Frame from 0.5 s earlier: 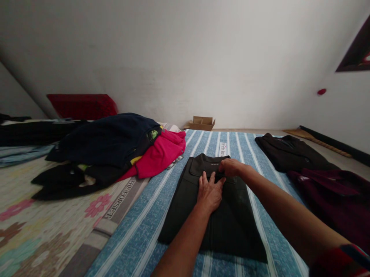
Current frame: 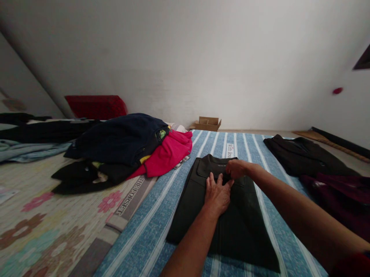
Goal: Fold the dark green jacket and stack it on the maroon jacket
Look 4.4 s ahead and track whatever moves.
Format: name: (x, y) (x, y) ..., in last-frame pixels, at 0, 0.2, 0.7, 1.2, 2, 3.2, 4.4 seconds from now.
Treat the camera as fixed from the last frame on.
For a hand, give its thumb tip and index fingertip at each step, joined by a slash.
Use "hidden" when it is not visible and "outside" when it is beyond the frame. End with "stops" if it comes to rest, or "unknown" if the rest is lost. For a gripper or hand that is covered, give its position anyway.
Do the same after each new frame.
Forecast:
dark green jacket: (223, 213) (223, 213) (223, 213) (223, 213) (223, 213) (223, 213) (222, 206)
left hand: (229, 189)/(234, 180) (230, 189)/(234, 181) (229, 188)/(233, 181) (229, 187)/(233, 180) (228, 186)/(233, 178) (230, 184)/(232, 173) (197, 180)/(191, 182)

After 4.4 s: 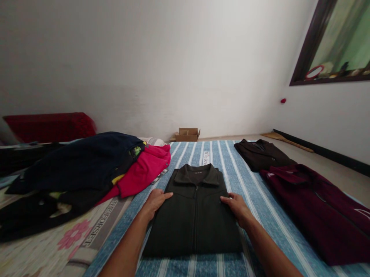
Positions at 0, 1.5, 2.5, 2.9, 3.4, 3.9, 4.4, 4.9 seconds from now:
dark green jacket: (194, 212) (207, 187) (264, 150) (264, 151) (261, 149) (260, 149) (267, 153) (267, 153)
left hand: (175, 193)/(170, 197) (186, 174)/(184, 164) unknown
right hand: (220, 197)/(220, 196) (227, 175)/(219, 164) (278, 142)/(276, 136) (279, 146)/(284, 144) (266, 142)/(266, 138) (258, 140)/(259, 140) (248, 148)/(247, 147) (240, 162)/(240, 162)

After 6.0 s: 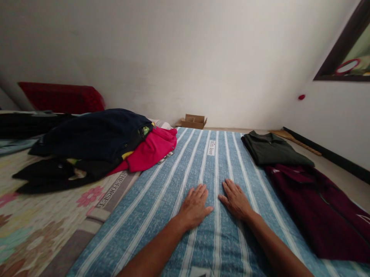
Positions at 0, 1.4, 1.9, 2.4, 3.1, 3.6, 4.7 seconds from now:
left hand: (210, 205)/(209, 190) (205, 232)/(202, 205) (195, 209)/(195, 196) (193, 208)/(194, 197) (193, 214)/(196, 206) stops
right hand: (219, 196)/(222, 184) (213, 215)/(215, 194) (201, 220)/(207, 195) (209, 210)/(211, 194) (218, 196)/(215, 195) (220, 196)/(216, 200) outside

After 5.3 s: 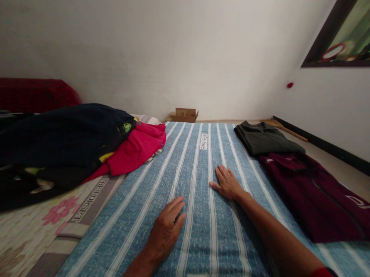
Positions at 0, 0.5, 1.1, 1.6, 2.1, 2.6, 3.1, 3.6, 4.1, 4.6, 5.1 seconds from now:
left hand: (184, 213)/(187, 204) (161, 189)/(162, 179) (151, 176)/(153, 169) (156, 171)/(160, 167) (155, 179)/(159, 174) (162, 186)/(159, 176) (162, 186)/(153, 176) (155, 191)/(144, 181) (129, 183)/(131, 180) (114, 170)/(116, 165) (133, 170)/(136, 165)
right hand: (210, 184)/(216, 169) (142, 273)/(149, 222) (205, 163)/(209, 155) (126, 221)/(129, 193) (121, 247)/(120, 243) (133, 239)/(128, 227) (124, 261)/(124, 249) (123, 263)/(128, 249) (159, 173)/(165, 163) (95, 239)/(109, 206) (114, 224)/(120, 206)

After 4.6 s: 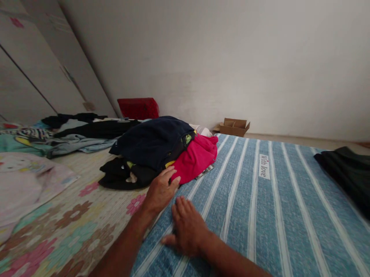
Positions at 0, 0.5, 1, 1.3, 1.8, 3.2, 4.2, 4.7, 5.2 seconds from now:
navy jacket with white trim: (153, 142) (153, 142) (153, 142) (153, 142) (153, 142) (151, 140) (165, 157) (170, 157) hidden
left hand: (178, 177)/(179, 171) (192, 181)/(193, 175) (209, 193)/(210, 186) (212, 199)/(208, 184) (204, 192)/(203, 181) (140, 155)/(134, 155) (235, 185)/(233, 185) (133, 171)/(118, 171) unknown
right hand: (158, 244)/(169, 209) (172, 235)/(178, 215) (199, 238)/(200, 236) (216, 242)/(217, 211) (216, 247)/(216, 214) (215, 244)/(215, 215) (216, 242)/(216, 215) stops

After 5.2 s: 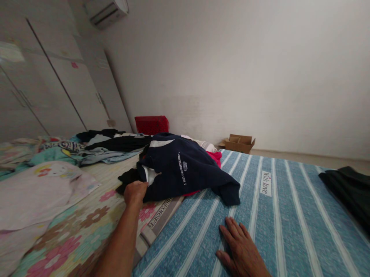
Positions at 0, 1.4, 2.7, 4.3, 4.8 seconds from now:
navy jacket with white trim: hidden (202, 194) (216, 201) (211, 205) (208, 205)
right hand: (219, 253)/(219, 228) (236, 220)/(230, 217) (296, 255)/(296, 239) outside unknown

